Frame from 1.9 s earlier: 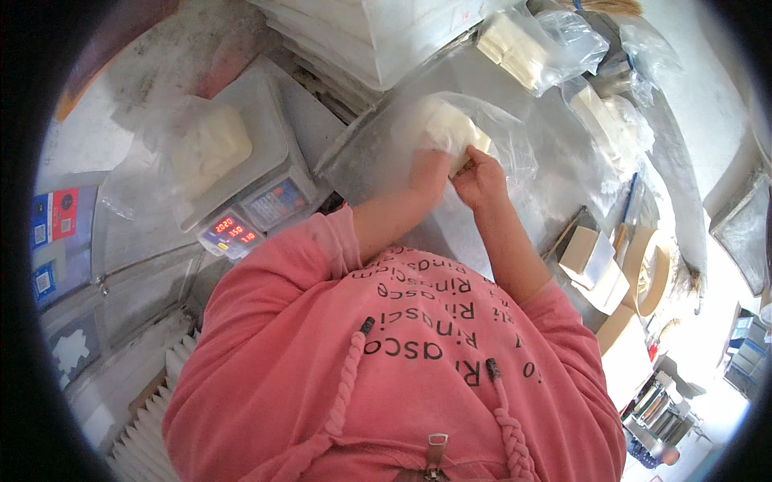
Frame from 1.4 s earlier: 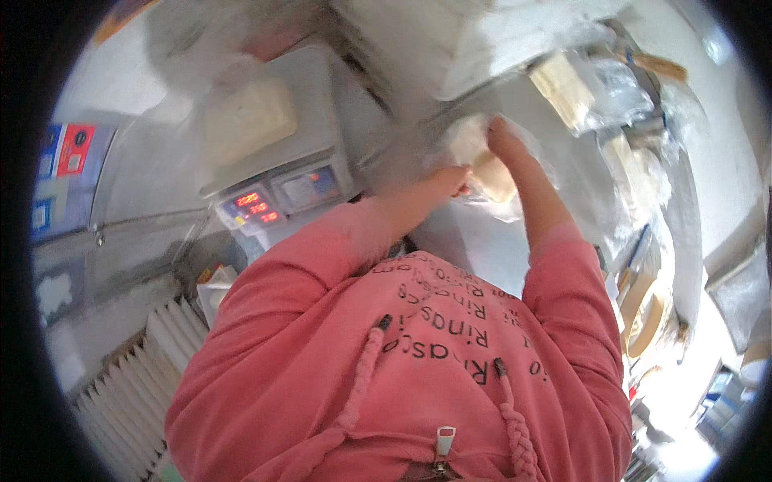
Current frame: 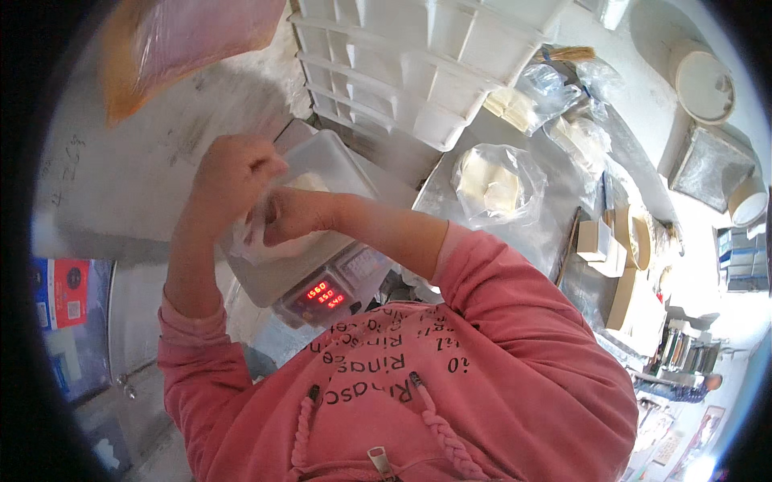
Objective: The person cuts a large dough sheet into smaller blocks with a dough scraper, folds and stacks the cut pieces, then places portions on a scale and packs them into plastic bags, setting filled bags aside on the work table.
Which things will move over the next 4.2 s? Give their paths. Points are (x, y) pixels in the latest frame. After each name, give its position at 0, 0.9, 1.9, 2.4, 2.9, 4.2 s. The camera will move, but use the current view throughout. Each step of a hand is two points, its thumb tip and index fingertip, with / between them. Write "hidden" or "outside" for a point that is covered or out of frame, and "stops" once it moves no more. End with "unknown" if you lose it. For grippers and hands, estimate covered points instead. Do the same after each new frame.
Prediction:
clear bag of dough wrappers: (287, 223) (278, 222) (288, 226) (312, 214) (344, 438) hidden
clear bag of square dough wrappers: (513, 107) (513, 107) (516, 101) (563, 170) (295, 195) (271, 355)
left hand: (279, 176)/(271, 169) (215, 203)/(219, 201) (260, 243)/(253, 234) (292, 217)/(284, 218) (342, 479)/(343, 477) outside
right hand: (255, 221)/(258, 218) (360, 229)/(339, 219) (548, 68)/(543, 67) (624, 62)/(608, 62) (292, 91)/(284, 84) (301, 427)/(295, 423)

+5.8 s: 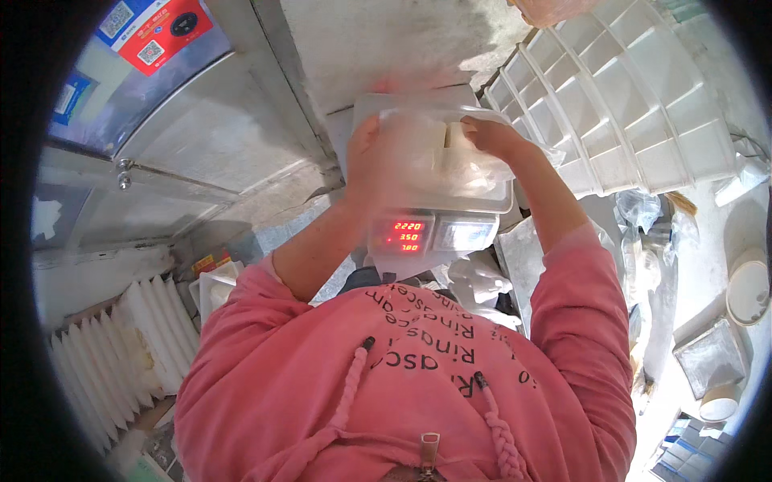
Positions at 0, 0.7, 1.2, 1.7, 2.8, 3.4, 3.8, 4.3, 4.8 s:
clear bag of square dough wrappers: (446, 157) (485, 205) (447, 157) (494, 145) (457, 157) (466, 157) (443, 147) stops
small stack of square dough wrappers: hidden (536, 163) (356, 181) (417, 155) (377, 150) (403, 148) (367, 167) (522, 237) (580, 281)
left hand: (401, 120)/(414, 124) (524, 180)/(520, 114) (348, 163)/(376, 152) (415, 119)/(434, 133) (369, 109)/(407, 103) (403, 111)/(439, 110) (353, 134)/(382, 133) (525, 213)/(534, 220) (588, 269)/(585, 266)
right hand: (465, 133)/(462, 126) (565, 153)/(561, 137) (473, 136)/(472, 138) (415, 171)/(406, 148) (492, 108)/(490, 103) (492, 135)/(492, 137) (468, 121)/(466, 118) (571, 238)/(536, 223) (602, 286)/(585, 273)

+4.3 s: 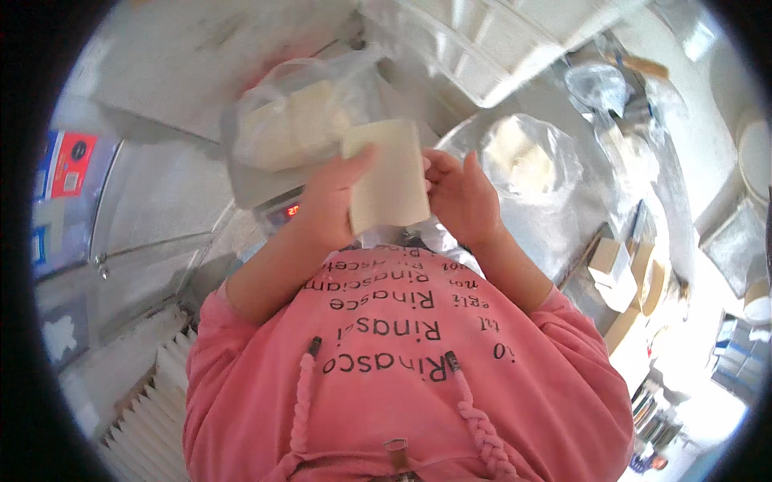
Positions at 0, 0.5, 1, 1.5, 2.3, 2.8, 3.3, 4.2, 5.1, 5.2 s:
clear bag of square dough wrappers: (296, 120) (296, 120) (296, 120) (296, 120) (292, 112) (294, 127) (310, 134) (323, 125) (274, 477) (270, 472)
small stack of square dough wrappers: (386, 175) (534, 196) (535, 185) hidden hidden hidden hidden hidden hidden hidden
left hand: (366, 147)/(402, 147) (537, 178)/(538, 176) (527, 192)/(527, 198) (505, 171)/(504, 181) (229, 81)/(232, 66) (260, 98)/(261, 95) (275, 119)/(284, 99) (313, 125)/(305, 124) outside (269, 480)/(268, 480)
right hand: (471, 149)/(415, 149) (571, 194)/(542, 183) (537, 169)/(534, 167) (501, 133)/(501, 125) (321, 34)/(323, 31) (276, 98)/(275, 94) (272, 105)/(270, 112) (380, 236)/(373, 204) (327, 331)/(322, 325) (322, 341)/(318, 335)

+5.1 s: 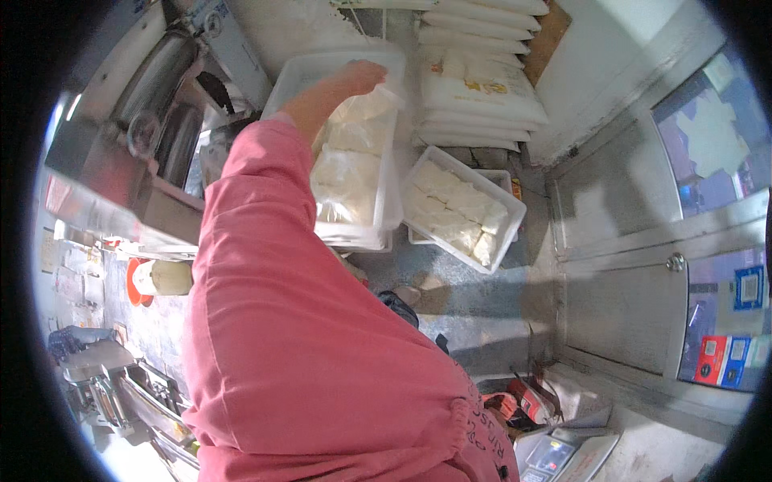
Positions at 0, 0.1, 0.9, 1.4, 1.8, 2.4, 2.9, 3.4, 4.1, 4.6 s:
left hand: (381, 84)/(381, 79) (365, 87)/(365, 83) (449, 138)/(452, 118) outside/(462, 479) outside outside outside outside outside outside
right hand: (485, 402)/(488, 395) (483, 392)/(485, 386) (443, 408)/(448, 403) outside outside outside outside outside outside outside

